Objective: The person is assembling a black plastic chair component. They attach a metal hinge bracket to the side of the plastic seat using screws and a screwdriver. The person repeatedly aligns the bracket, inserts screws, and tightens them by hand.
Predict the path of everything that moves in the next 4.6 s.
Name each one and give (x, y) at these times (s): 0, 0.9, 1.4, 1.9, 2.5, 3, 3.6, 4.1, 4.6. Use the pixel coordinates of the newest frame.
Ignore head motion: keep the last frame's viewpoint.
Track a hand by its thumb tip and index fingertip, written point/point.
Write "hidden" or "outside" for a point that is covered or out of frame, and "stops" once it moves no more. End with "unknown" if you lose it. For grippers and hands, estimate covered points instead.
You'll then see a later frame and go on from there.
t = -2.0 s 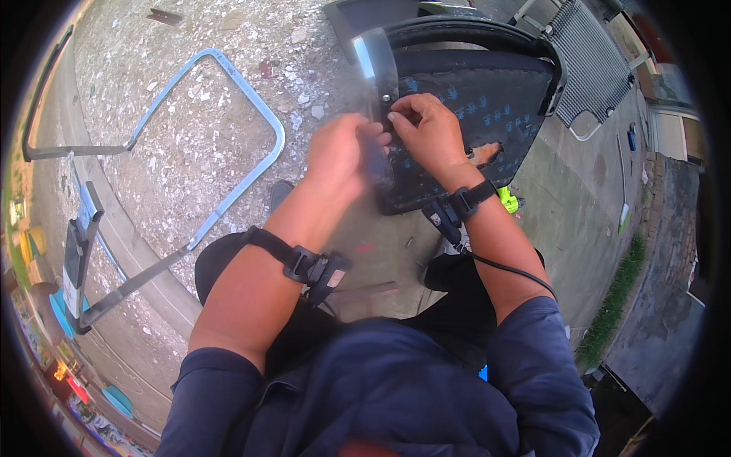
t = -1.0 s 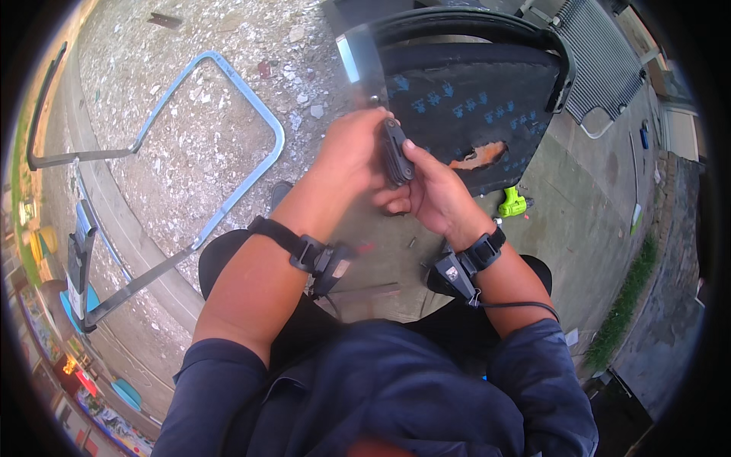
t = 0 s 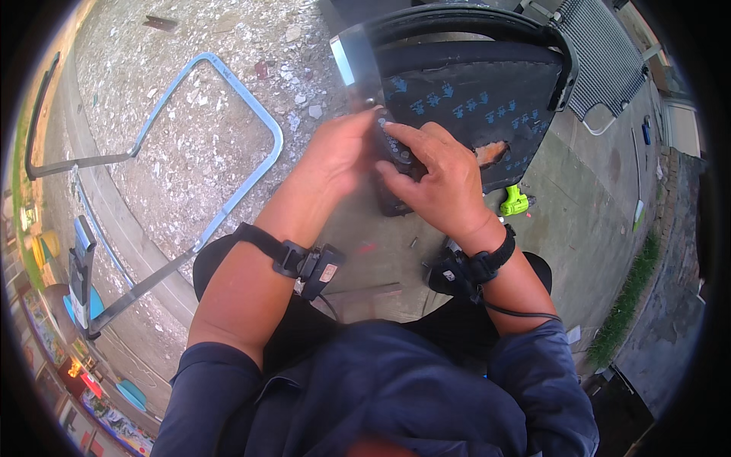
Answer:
black folding hex key set: (400, 152) (400, 130) (383, 149) (405, 151) (403, 137) (401, 136) (393, 143) (392, 147) (407, 144)
left hand: (379, 107)/(392, 112) (367, 101)/(387, 112) (382, 107)/(391, 118) (393, 113)/(399, 123) (380, 100)/(394, 113) (384, 99)/(396, 106) (380, 106)/(396, 114) stops
right hand: (388, 170)/(394, 128) (387, 163)/(416, 124) (407, 181)/(377, 148) (400, 176)/(424, 144) (419, 162)/(411, 134) (428, 159)/(411, 124) (404, 182)/(398, 128) (423, 185)/(383, 164) (404, 169)/(424, 135)

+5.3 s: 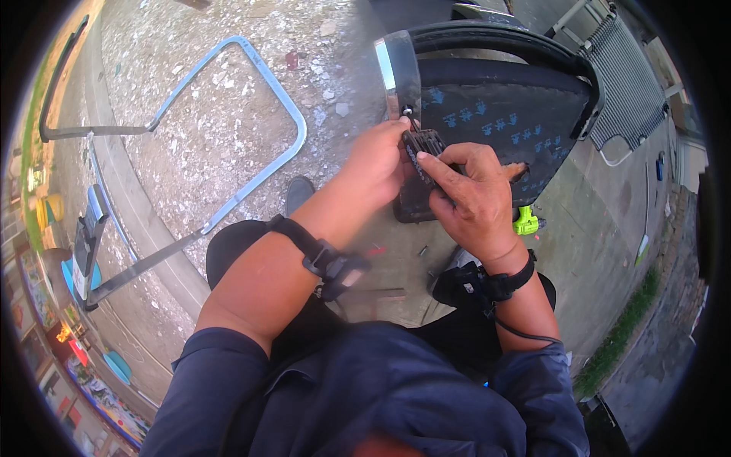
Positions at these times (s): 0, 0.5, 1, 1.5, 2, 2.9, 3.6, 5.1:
black folding hex key set: (425, 152) (415, 159) (397, 174) (368, 166) (364, 163) (359, 163) (418, 197) (417, 190)
left hand: (410, 120)/(419, 125) (418, 125)/(423, 131) (393, 131)/(400, 136) (358, 118)/(364, 122) (353, 113)/(362, 117) (347, 113)/(359, 117) (412, 148)/(420, 154) (420, 175)/(426, 179)
right hand: (445, 189)/(425, 158) (421, 213)/(405, 194) (426, 135)/(428, 123) (410, 121)/(418, 115) (415, 122)/(425, 118) (436, 228)/(438, 221) (432, 218)/(416, 207) (433, 183)/(414, 180)

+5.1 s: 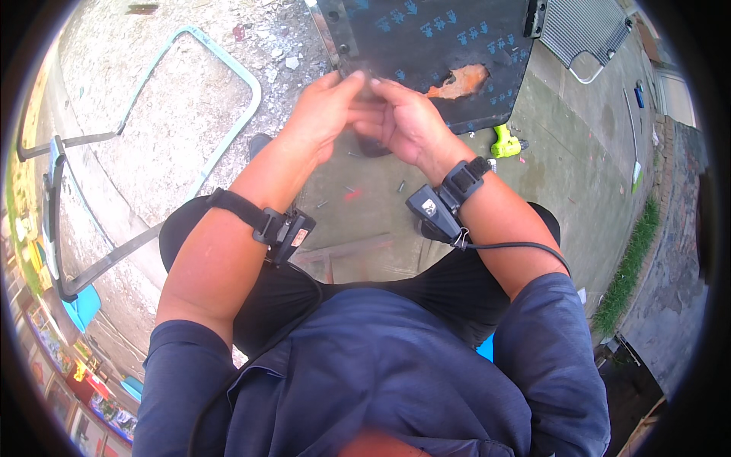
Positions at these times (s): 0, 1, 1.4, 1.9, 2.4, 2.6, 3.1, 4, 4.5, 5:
black folding hex key set: (363, 94) (355, 72) (354, 71) (351, 61) (335, 63) (329, 72) (331, 79) (334, 73) (334, 73) (341, 73)
left hand: (360, 74)/(371, 83) (335, 70)/(353, 76) (334, 70)/(352, 75) (380, 65)/(329, 49) (342, 59)/(330, 64) (324, 57)/(329, 72) (338, 58)/(333, 70) (343, 56)/(331, 63) (344, 52)/(338, 61) (353, 53)/(335, 61)
right hand: (378, 83)/(359, 87) (333, 89)/(363, 63) (333, 89)/(361, 79) (357, 102)/(350, 78) (477, 68)/(460, 23) (508, 68)/(494, 23) (549, 76)/(534, 24) (574, 86)/(554, 34) (534, 66)/(528, 23) (521, 68)/(511, 22)

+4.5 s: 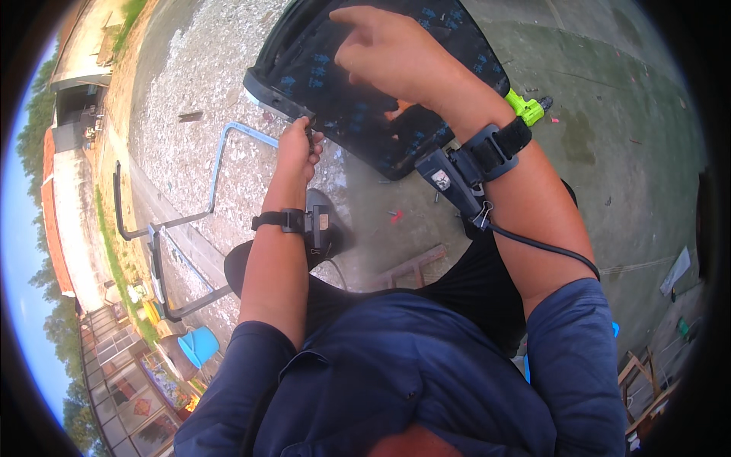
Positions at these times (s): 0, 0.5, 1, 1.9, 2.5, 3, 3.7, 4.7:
black folding hex key set: (310, 134) (310, 133) (300, 134) (309, 144) (313, 145) (324, 140) (327, 134) (279, 121)
left hand: (304, 118)/(311, 122) (305, 117)/(305, 125) (287, 128)/(301, 128) (298, 126)/(308, 132) (301, 133)/(315, 130) (313, 132)/(321, 126) (326, 142)/(319, 126) (285, 124)/(282, 119)
right hand: (349, 55)/(342, 19) (345, 67)/(338, 29) (338, 75)/(328, 37) (338, 76)/(329, 40) (315, 148)/(331, 144) (325, 154)/(333, 140) (328, 148)/(333, 150) (291, 114)/(293, 103)

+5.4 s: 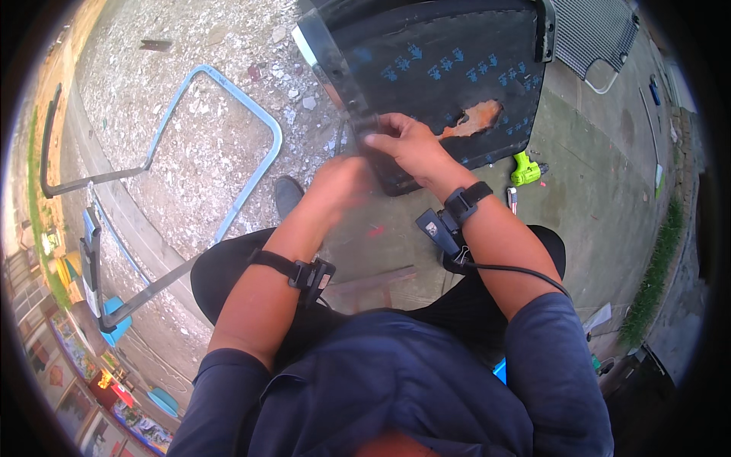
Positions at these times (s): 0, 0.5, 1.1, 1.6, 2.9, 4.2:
black folding hex key set: (365, 133) (348, 107) (321, 124) (344, 138) (325, 129) (332, 135)
left hand: (357, 157)/(361, 158) (351, 118)/(339, 106) (324, 133)/(346, 132) (351, 145)/(354, 157) (289, 114)/(306, 110) (300, 117)/(314, 121)
right hand: (369, 138)/(370, 126) (357, 84)/(347, 60) (347, 101)/(349, 99) (347, 126)/(356, 117) (352, 102)/(345, 93) (391, 94)/(378, 99)

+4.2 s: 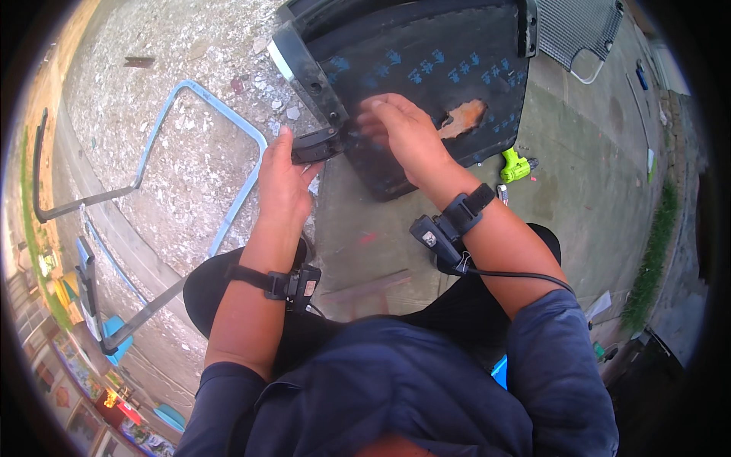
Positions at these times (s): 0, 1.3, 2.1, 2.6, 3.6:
black folding hex key set: (316, 146) (339, 152) (323, 106) (326, 152) (358, 114)
left hand: (284, 131)/(298, 133) (318, 146)/(330, 152) (309, 113)/(311, 108) (301, 140)/(315, 144) (313, 123)/(319, 121)
right hand: (372, 102)/(360, 108) (380, 126)/(373, 145) (333, 114)/(322, 90) (383, 115)/(375, 125) (393, 88)/(383, 94)

